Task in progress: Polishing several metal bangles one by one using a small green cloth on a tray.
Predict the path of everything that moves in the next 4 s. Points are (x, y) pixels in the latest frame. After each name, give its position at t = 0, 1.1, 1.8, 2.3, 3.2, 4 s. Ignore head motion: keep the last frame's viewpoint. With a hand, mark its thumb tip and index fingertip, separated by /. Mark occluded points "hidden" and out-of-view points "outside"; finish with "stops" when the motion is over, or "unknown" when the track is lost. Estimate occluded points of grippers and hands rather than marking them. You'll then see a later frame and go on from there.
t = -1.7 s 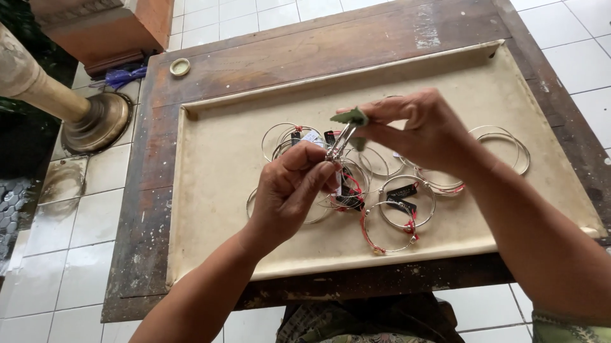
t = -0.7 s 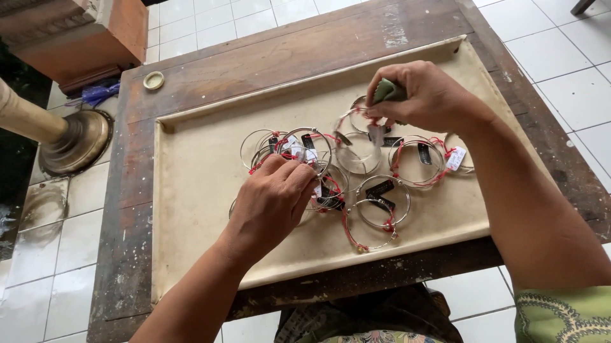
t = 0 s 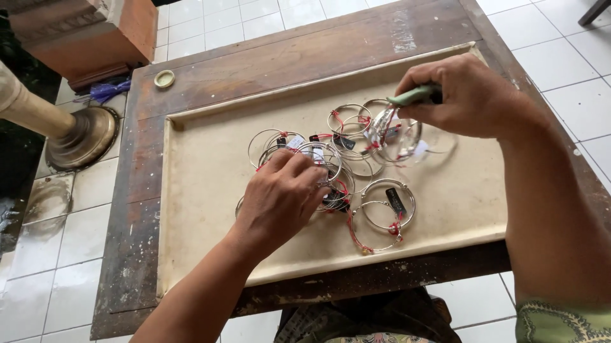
small green cloth: (412, 96) (361, 106) (425, 108) (354, 136) (402, 68) (408, 90)
silver bangle pair with red string: (318, 164) (281, 123) (248, 109) (247, 110) (313, 154) (319, 154)
bunch of tagged silver bangles: (394, 136) (328, 146) (300, 145) (300, 145) hidden hidden
silver bangles with black tag and red string: (351, 131) (351, 131) (351, 131) (347, 123) (360, 106) (360, 139)
thin silver bangles with red string: (432, 145) (387, 144) (423, 143) (421, 144) (413, 151) (413, 151)
left hand: (327, 189)/(322, 176) (291, 147)/(292, 137) (265, 138)/(265, 126) (264, 135)/(263, 126) (320, 183)/(324, 182) (329, 187)/(327, 173)
right hand: (401, 120)/(394, 106) (343, 128)/(347, 118) (421, 127)/(420, 120) (354, 142)/(351, 134) (376, 85)/(381, 73) (403, 98)/(398, 92)

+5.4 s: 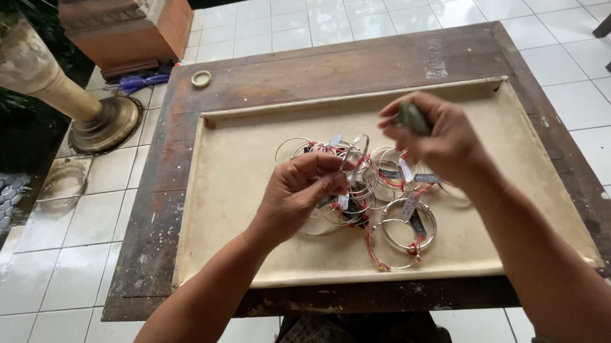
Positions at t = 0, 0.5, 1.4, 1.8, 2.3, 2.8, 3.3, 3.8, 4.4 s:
small green cloth: (412, 118) (416, 129) (377, 140) (348, 158) (360, 155) (351, 158) (350, 165) (353, 158) (357, 159)
silver bangle with white tag: (355, 161) (353, 157) (353, 158) (360, 165) (370, 173) (359, 186) hidden hidden (370, 173)
left hand: (345, 177)/(351, 164) (332, 169)/(341, 171) (344, 181)/(349, 175) (349, 189)/(365, 191) (361, 203)/(364, 205) (356, 197)/(354, 207) (349, 191)/(354, 200) (355, 194)/(365, 198) (362, 196)/(365, 203)
right hand: (386, 133)/(386, 116) (411, 128)/(406, 120) (377, 146)/(377, 132) (353, 177)/(340, 162) (362, 154)/(362, 137) (359, 178)/(353, 168) (357, 193)/(347, 175) (358, 182)/(350, 168) (352, 161)/(358, 125)

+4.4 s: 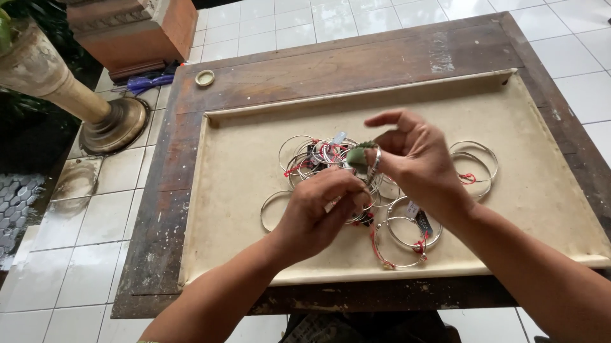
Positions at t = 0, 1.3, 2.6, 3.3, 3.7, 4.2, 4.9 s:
small green cloth: (359, 155) (359, 149) (364, 149) (361, 147) (346, 162) (365, 143) (345, 158)
silver bangle with white tag: (372, 170) (361, 164) (351, 163) (356, 166) (358, 165) (360, 164) (352, 176)
left hand: (364, 193)/(368, 200) (349, 183)/(364, 184) (340, 172)/(337, 190) (349, 179)/(352, 187) (348, 180)/(353, 190) (351, 178)/(360, 186) (350, 183)/(358, 193)
right hand: (354, 157)/(360, 121) (370, 151)/(369, 122) (368, 150)/(371, 131) (368, 148)/(370, 135) (351, 173)/(334, 177) (372, 141)/(374, 121) (355, 169)/(344, 169)

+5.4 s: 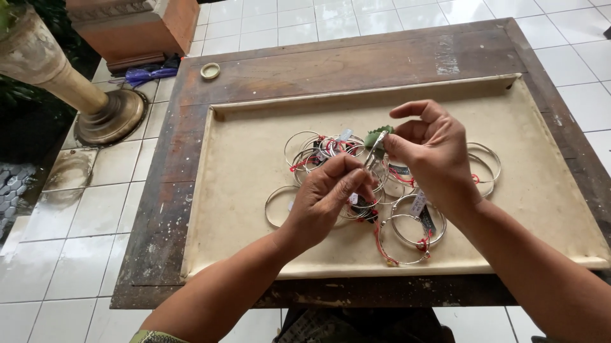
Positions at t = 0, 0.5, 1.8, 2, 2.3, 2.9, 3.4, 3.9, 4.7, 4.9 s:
small green cloth: (377, 136) (366, 154) (354, 153) (372, 138) (371, 136) (368, 139) (367, 143) (369, 146) (372, 140) (354, 159)
silver bangle with white tag: (374, 155) (367, 173) (365, 161) (365, 159) (365, 157) (362, 158) (366, 158) (367, 166) (371, 163) (374, 165)
left hand: (360, 171)/(369, 178) (362, 178)/(369, 186) (356, 172)/(363, 183) (356, 174)/(366, 183) (354, 167)/(364, 176) (350, 171)/(362, 181) (357, 175)/(368, 187) (358, 182)/(367, 197) (369, 181)/(378, 181) (365, 177)/(371, 185)
right hand: (381, 138)/(389, 115) (364, 157)/(366, 146) (362, 168)/(348, 161) (378, 140)/(378, 127) (381, 140)/(383, 123) (376, 141)/(378, 123) (373, 148)/(377, 121) (377, 144)/(377, 138) (382, 144)/(380, 126) (364, 169)/(353, 167)

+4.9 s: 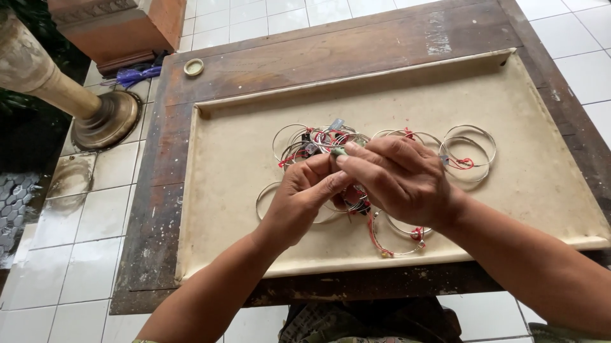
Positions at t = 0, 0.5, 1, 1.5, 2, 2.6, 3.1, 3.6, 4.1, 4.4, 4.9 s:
small green cloth: (339, 152) (354, 141) (354, 134) (359, 133) (357, 133) (347, 149) (355, 141) (351, 142) (356, 130) (353, 137) (356, 137)
silver bangle with white tag: (361, 157) (369, 160) (359, 154) (361, 157) (359, 158) (354, 169) (369, 154) (352, 162) (352, 150) (361, 152) (355, 158)
left hand: (352, 171)/(359, 179) (363, 187)/(368, 190) (350, 173)/(365, 183) (355, 180)/(360, 191) (349, 179)/(357, 192) (344, 169)/(355, 191) (358, 184)/(364, 198) (348, 176)/(351, 197) (343, 167)/(352, 191) (352, 181)/(358, 200) (346, 173)/(354, 202)
right hand: (349, 163)/(338, 162) (353, 144)/(355, 113) (368, 140)/(364, 111) (366, 131)/(373, 106) (366, 133)/(371, 113) (359, 147)/(349, 136) (353, 146)/(356, 109) (358, 139)/(359, 129) (366, 131)/(374, 103) (364, 141)/(365, 101) (360, 137)/(365, 125)

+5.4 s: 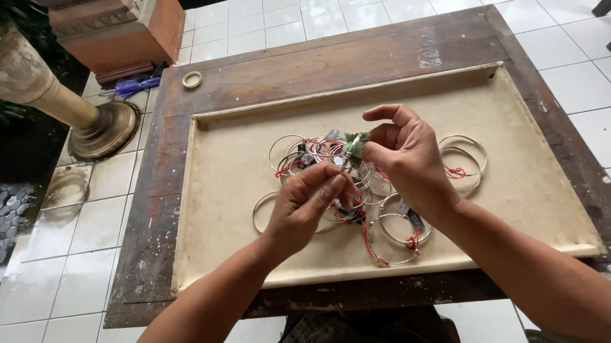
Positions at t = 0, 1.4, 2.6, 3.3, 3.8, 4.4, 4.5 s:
small green cloth: (355, 147) (342, 167) (357, 139) (347, 139) (343, 164) (361, 136) (361, 136)
silver bangle with white tag: (349, 154) (357, 164) (353, 160) (347, 157) (340, 174) (356, 160) (358, 160)
left hand: (343, 179)/(358, 192) (346, 189)/(354, 204) (338, 179)/(354, 179) (342, 172)/(352, 175) (330, 168)/(344, 179) (346, 184)/(359, 185) (345, 185)/(354, 183)
right hand: (362, 148)/(365, 118) (340, 172)/(335, 147) (362, 142)/(367, 102) (351, 144)/(349, 115) (349, 157)/(332, 154) (369, 139)/(367, 105) (375, 136)/(367, 116)

